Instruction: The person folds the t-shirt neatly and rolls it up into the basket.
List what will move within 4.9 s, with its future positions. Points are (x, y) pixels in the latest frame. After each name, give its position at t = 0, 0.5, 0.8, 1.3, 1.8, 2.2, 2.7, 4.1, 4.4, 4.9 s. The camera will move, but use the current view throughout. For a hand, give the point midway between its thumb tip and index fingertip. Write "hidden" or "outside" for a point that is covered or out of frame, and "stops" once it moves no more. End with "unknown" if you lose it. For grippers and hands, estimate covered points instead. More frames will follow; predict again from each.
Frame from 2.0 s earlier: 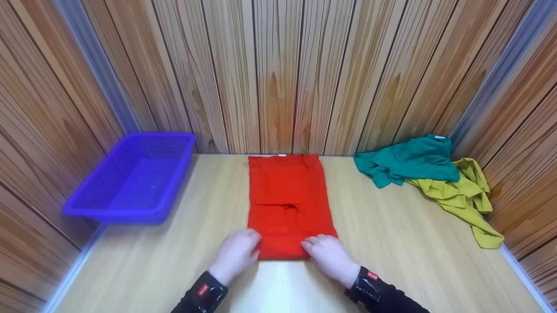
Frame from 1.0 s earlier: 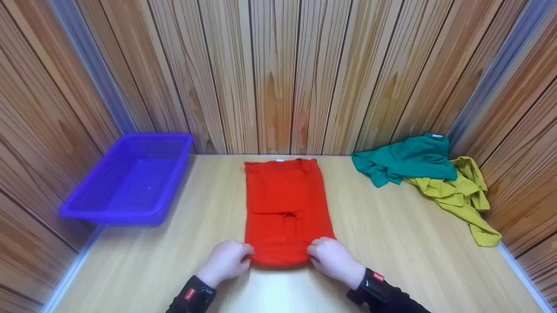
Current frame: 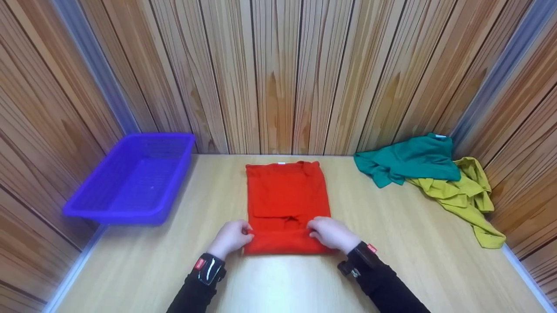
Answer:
right hand: (312, 234) (311, 231) (308, 240) (314, 245) (313, 247) (314, 244) (316, 245) (315, 234) (314, 231) (314, 242)

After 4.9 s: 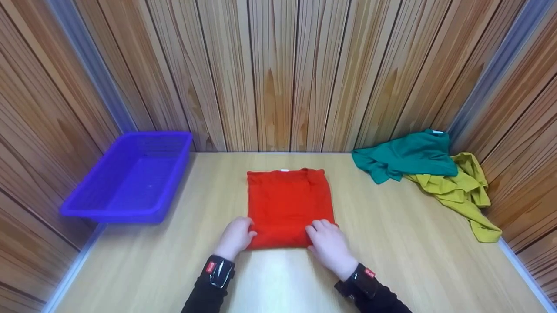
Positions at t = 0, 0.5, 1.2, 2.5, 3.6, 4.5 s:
right hand: (313, 239) (315, 238) (314, 237) (314, 234) (306, 230) (305, 235)

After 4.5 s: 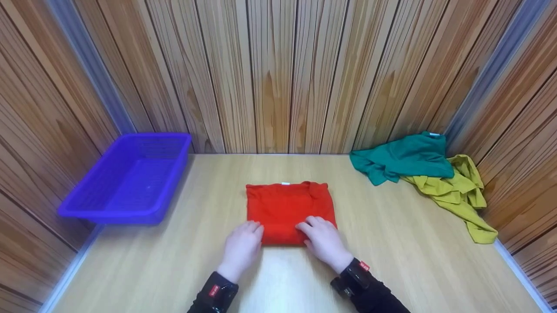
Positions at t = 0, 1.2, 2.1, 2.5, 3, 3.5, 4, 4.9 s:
red t-shirt: (288, 214) (290, 232) (289, 227) (288, 226) (291, 226) (291, 225) (291, 229) (289, 235)
left hand: (264, 232) (264, 252) (262, 233) (262, 233) (262, 235) (266, 238) (263, 246) (266, 236)
right hand: (303, 236) (311, 250) (308, 231) (306, 231) (306, 240) (306, 241) (307, 244) (307, 236)

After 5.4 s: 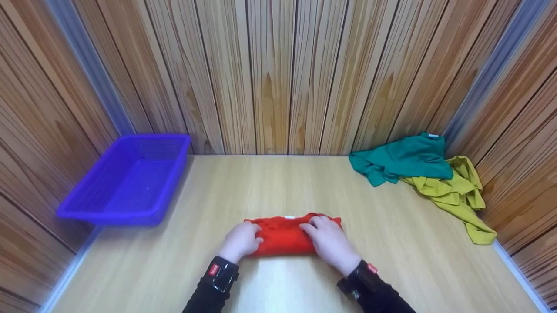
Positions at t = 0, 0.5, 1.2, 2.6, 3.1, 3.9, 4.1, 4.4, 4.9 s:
left hand: (265, 237) (265, 237) (267, 242) (265, 230) (265, 228) (294, 239) (292, 240) (289, 240) (287, 243)

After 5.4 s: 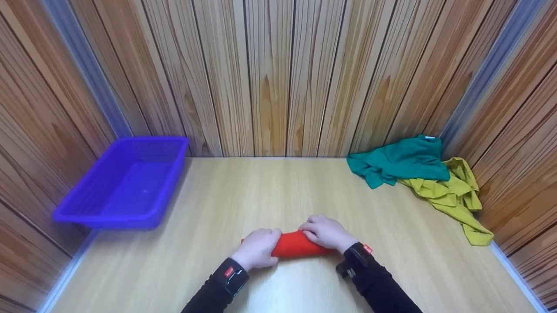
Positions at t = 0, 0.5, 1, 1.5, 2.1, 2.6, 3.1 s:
red t-shirt: (292, 245) (290, 248) (286, 247) (237, 216) (144, 158) (150, 155) (159, 173)
left hand: (282, 249) (280, 253) (267, 255) (222, 234) (138, 182) (148, 180) (163, 191)
right hand: (306, 233) (305, 236) (324, 226) (357, 231) (367, 231) stops

